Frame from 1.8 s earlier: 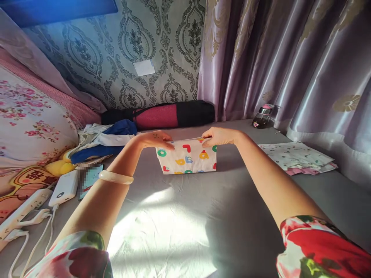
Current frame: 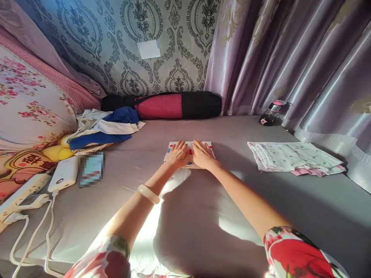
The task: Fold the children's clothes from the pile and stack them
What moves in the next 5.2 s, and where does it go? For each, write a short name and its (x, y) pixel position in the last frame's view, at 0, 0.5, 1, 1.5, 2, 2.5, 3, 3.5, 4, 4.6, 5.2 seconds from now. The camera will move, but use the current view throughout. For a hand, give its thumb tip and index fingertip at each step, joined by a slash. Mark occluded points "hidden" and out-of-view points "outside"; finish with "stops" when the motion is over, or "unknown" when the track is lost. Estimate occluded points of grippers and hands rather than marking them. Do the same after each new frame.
left hand: (187, 152)/(188, 147) (189, 153)/(190, 147) (186, 150)/(187, 144) (186, 148)/(184, 141) (186, 149)/(183, 143) (185, 152)/(182, 144) (183, 150)/(177, 144) (177, 152)/(178, 145) (167, 145)/(169, 143) (166, 153)/(169, 148) (168, 155)/(170, 150)
right hand: (195, 152)/(192, 145) (193, 153)/(192, 145) (189, 151)/(188, 143) (190, 150)/(192, 141) (190, 150)/(193, 143) (192, 152)/(192, 144) (196, 150)/(203, 142) (201, 150)/(202, 143) (201, 150)/(202, 142) (196, 150)/(198, 143) (185, 151)/(187, 144)

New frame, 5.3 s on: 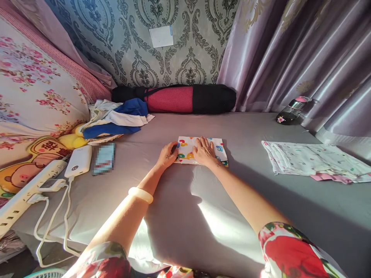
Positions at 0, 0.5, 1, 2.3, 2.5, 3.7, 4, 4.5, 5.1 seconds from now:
left hand: (177, 150)/(179, 144) (170, 148)/(175, 142) (168, 148)/(174, 142) (168, 147)/(173, 142) (169, 146)/(174, 142) (188, 155)/(187, 145) stops
right hand: (195, 147)/(197, 139) (189, 146)/(190, 138) (187, 146)/(189, 139) (174, 151)/(175, 143) (174, 150)/(175, 142) (195, 146)/(196, 139) (197, 148)/(198, 140) (198, 147)/(199, 140) (207, 147)/(210, 140)

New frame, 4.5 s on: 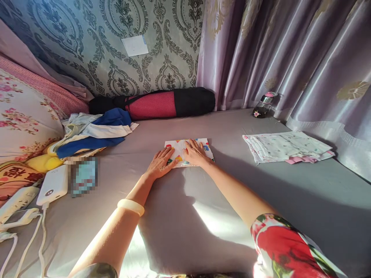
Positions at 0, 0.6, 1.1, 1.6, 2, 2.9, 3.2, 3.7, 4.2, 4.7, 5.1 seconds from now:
white garment with colorful letter print: (187, 152) (187, 152) (187, 153) (187, 153) (187, 153) (219, 147) (260, 144) (291, 142) (289, 146) (282, 147) (281, 147)
left hand: (177, 160)/(175, 150) (177, 160)/(175, 150) (164, 150)/(163, 150) (165, 152)/(163, 155) (167, 152)/(164, 154) unknown
right hand: (185, 149)/(185, 142) (193, 148)/(196, 141) (210, 141)/(209, 143) (208, 147)/(211, 151) (206, 150)/(209, 151) (242, 142)/(244, 144) (281, 139)/(284, 142) (316, 133)/(317, 130) (318, 135)/(318, 132) (312, 141)/(311, 140) (314, 140)/(312, 139)

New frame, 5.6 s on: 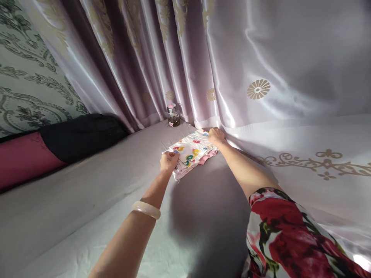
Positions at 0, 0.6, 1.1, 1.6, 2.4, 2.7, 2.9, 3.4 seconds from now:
left hand: (178, 154)/(176, 157) (195, 158)/(190, 149) (182, 167)/(178, 156) (82, 214)/(81, 203) (72, 220)/(70, 209) stops
right hand: (210, 135)/(210, 134) (198, 136)/(196, 134) (198, 136)/(196, 135) (186, 143)/(186, 139) (180, 148)/(181, 144) (175, 153)/(177, 148) (175, 152)/(177, 148) (153, 165)/(155, 157)

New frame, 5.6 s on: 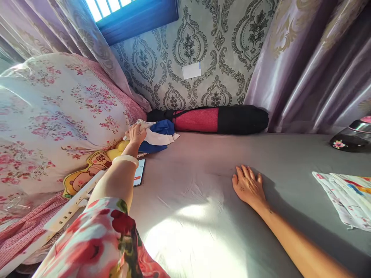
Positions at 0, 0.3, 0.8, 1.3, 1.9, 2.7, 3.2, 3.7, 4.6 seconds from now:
white long-sleeved baby shirt: (152, 136) (157, 135) hidden hidden (212, 158) (221, 169) (237, 167) (245, 170) (253, 171)
left hand: (143, 128)/(143, 126) (157, 128)/(156, 124) unknown
right hand: (237, 175)/(237, 168) (237, 175)/(237, 168) (236, 176)/(237, 168) (237, 176)/(237, 169) (237, 176)/(236, 169) (231, 175)/(230, 170) (269, 160)/(261, 156) (283, 154)/(280, 149) unknown

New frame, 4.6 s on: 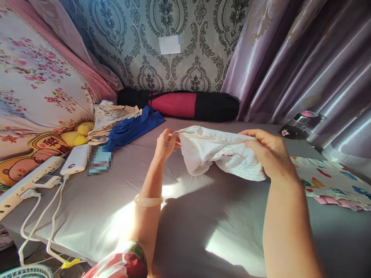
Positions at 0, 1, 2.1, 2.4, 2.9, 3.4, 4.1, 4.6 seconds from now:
white long-sleeved baby shirt: (219, 153) (192, 177) (220, 166) (217, 166) (203, 162) (195, 166) (205, 125) (206, 130)
left hand: (180, 134)/(178, 134) (195, 143)/(192, 126) (201, 150)/(201, 146) (196, 142)/(196, 144) (178, 128)/(179, 131) (164, 118)/(168, 121) (179, 90)/(182, 94) unknown

